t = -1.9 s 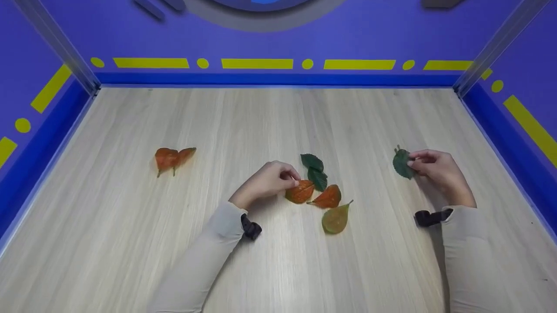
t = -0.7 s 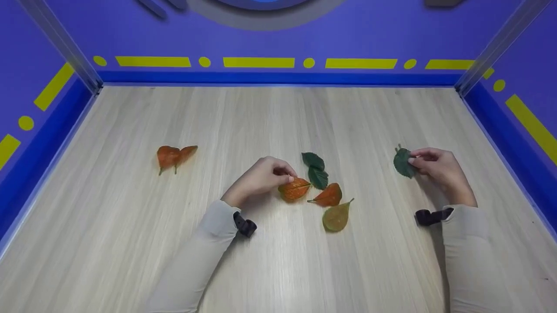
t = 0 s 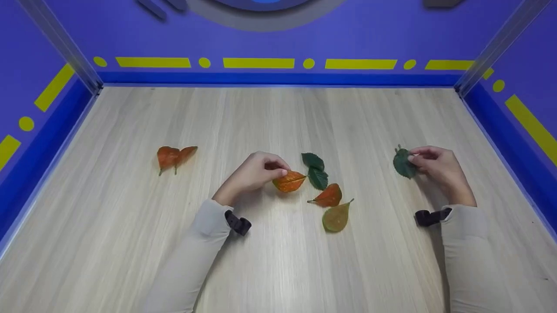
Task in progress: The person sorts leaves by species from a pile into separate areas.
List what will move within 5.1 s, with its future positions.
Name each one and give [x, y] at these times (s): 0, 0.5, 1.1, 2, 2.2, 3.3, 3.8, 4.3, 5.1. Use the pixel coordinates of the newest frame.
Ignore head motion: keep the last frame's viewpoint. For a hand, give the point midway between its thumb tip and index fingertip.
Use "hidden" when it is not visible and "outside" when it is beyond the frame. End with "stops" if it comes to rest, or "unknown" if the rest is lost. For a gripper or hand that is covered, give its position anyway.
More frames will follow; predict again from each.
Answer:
orange veined leaf: [289, 182] [286, 175] [275, 164] [253, 146] [247, 143] [210, 138] [196, 138] [183, 142] [175, 150]
left hand: [291, 176] [285, 171] [274, 159] [250, 143] [245, 141] [207, 136] [193, 137] [181, 139] [172, 147]
right hand: [412, 159] [407, 156] [393, 152] [364, 158] [357, 162] [338, 165] [334, 161] [327, 160] [319, 160]

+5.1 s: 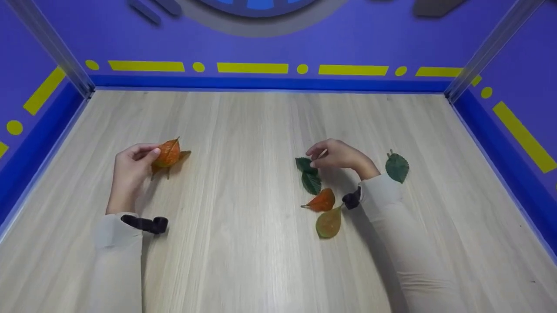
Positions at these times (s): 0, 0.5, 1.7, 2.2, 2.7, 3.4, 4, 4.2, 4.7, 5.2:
orange veined leaf: [167, 154] [168, 157] [169, 164] stops
dark green serrated leaf: [305, 164] [305, 164] [304, 164] [305, 163] [308, 162] [317, 157] [338, 154] [345, 154] [358, 155] [369, 157]
left hand: [164, 152] [166, 154] [168, 160] [164, 158] [162, 158] [165, 154] [182, 148] [192, 149] [216, 153] [241, 157]
right hand: [313, 164] [312, 167] [312, 166] [312, 164] [315, 160] [323, 157] [344, 154] [351, 154] [365, 155] [376, 156]

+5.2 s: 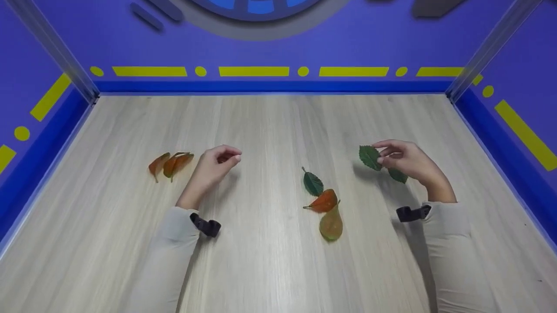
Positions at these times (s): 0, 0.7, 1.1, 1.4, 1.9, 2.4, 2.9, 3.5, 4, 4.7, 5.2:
dark green serrated leaf: [371, 157] [385, 162] [391, 164] [393, 166] [395, 168] stops
left hand: [244, 159] [281, 170] [292, 173] [296, 174] [302, 176] [312, 181] [319, 190] [322, 196] [325, 201] [323, 199] [321, 195]
right hand: [377, 157] [392, 162] [398, 164] [400, 165] [403, 167] [405, 169] [404, 172] [405, 172] [405, 172] [405, 173] [409, 168]

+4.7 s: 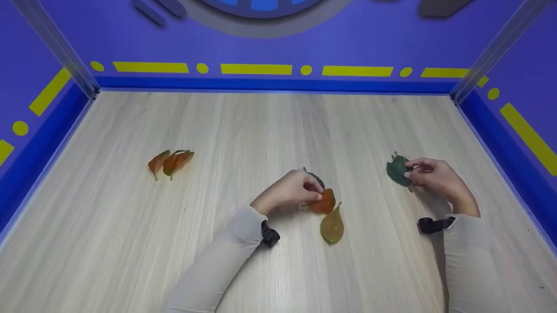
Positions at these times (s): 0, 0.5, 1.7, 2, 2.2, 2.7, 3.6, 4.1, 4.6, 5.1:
red-orange leaf with green edge: [322, 201] [322, 197] [293, 163] [282, 157] [274, 153] [257, 148] [234, 141] [220, 140] [207, 141] [198, 144]
left hand: [324, 200] [322, 197] [290, 168] [279, 162] [272, 157] [255, 152] [230, 146] [216, 145] [203, 147] [195, 150]
right hand: [407, 175] [412, 171] [410, 169] [410, 169] [409, 168] [410, 167] [404, 165] [397, 164] [389, 162] [377, 161]

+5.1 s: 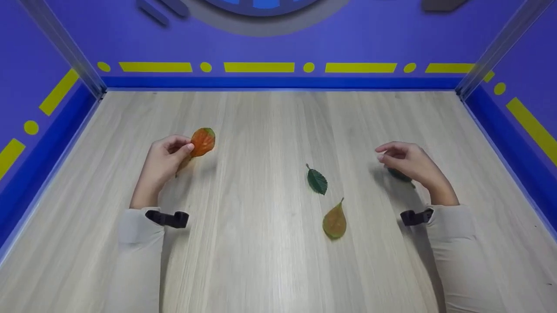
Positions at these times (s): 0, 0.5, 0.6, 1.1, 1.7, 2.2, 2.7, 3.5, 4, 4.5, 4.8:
red-orange leaf with green edge: [202, 142] [195, 144] [193, 145] [188, 147] [184, 154] [183, 158] stops
left hand: [199, 148] [191, 150] [189, 151] [185, 154] [180, 159] [179, 163] stops
right hand: [380, 158] [360, 159] [355, 160] [335, 165] [326, 170] [321, 174] stops

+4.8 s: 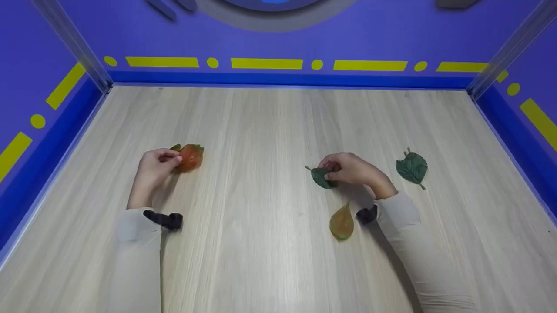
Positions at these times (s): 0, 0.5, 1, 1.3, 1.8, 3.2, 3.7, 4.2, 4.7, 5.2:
red-orange leaf with green edge: [190, 157] [189, 157] [189, 157] [205, 166] stops
dark green oval leaf: [324, 177] [325, 179] [326, 178] [327, 176] [330, 173] [356, 158] [370, 154] [382, 155] [392, 163] [399, 166]
left hand: [185, 160] [184, 160] [183, 159] [183, 159] [184, 158] [197, 151] [210, 150] [241, 159] [280, 181] [307, 199]
right hand: [327, 177] [328, 174] [330, 173] [332, 171] [336, 166] [363, 154] [376, 152] [390, 153] [398, 158] [405, 161]

